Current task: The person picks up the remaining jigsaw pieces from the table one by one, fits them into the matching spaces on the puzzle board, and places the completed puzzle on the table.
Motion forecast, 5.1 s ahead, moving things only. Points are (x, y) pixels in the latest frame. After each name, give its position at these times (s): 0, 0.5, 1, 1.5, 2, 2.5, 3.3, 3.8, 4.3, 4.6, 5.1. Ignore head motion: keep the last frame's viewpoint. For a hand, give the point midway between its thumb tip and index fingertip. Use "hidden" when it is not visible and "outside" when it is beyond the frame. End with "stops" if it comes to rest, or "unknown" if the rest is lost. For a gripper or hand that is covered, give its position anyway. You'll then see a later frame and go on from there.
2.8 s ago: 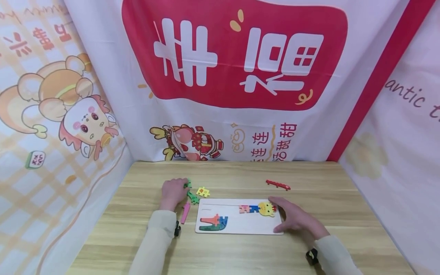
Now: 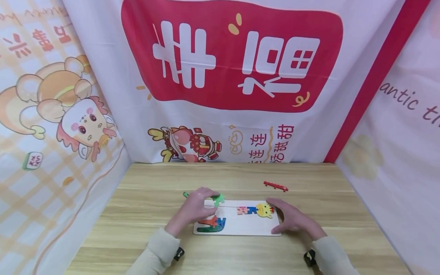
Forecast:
light green jigsaw piece: (219, 200) (230, 207) (233, 208) stops
left hand: (216, 201) (228, 208) (230, 210) (229, 210) (229, 211) (229, 211) (229, 209) (212, 206) (201, 217) stops

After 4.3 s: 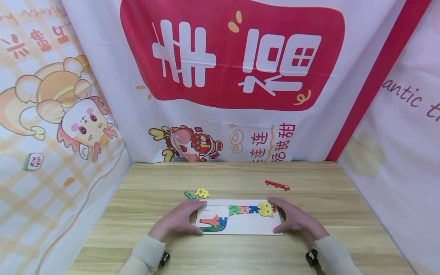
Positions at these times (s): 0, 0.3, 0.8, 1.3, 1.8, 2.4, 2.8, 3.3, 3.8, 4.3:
long red jigsaw piece: (278, 185) (278, 185) (278, 185) (277, 185) (279, 186) (281, 189) (281, 196) (285, 200) (290, 205) (287, 202)

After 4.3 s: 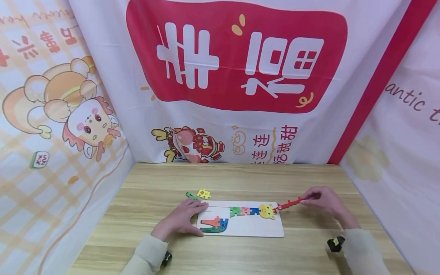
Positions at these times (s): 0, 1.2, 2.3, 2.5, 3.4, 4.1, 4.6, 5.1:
long red jigsaw piece: (289, 204) (257, 209) (245, 215) stops
right hand: (297, 200) (266, 207) (254, 215) stops

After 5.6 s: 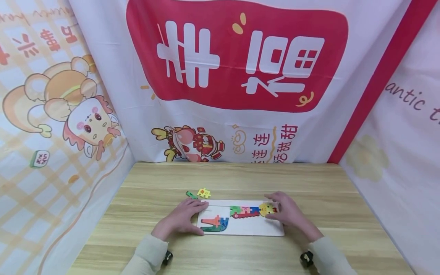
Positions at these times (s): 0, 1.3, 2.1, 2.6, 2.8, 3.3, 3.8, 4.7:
yellow jigsaw piece: (204, 194) (204, 194) (204, 194) (205, 192) (205, 191) (205, 189) (211, 192) (220, 203)
left hand: (204, 217) (204, 217) (199, 190) (203, 192) (202, 191) (202, 189) (209, 191) (217, 203)
right hand: (261, 206) (269, 215) stops

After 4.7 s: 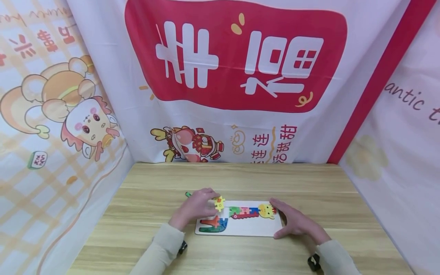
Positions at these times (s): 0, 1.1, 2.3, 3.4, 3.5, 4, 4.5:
yellow jigsaw piece: (219, 203) (224, 212) stops
left hand: (216, 204) (221, 212) stops

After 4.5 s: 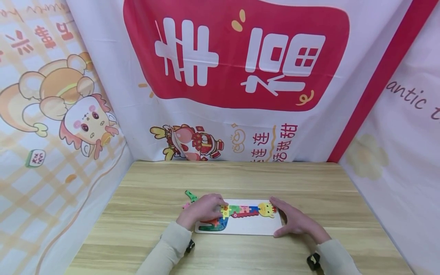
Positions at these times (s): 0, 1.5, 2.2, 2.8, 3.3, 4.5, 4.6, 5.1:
left hand: (224, 210) (194, 193) (186, 197) (185, 207) (183, 213) (179, 220) stops

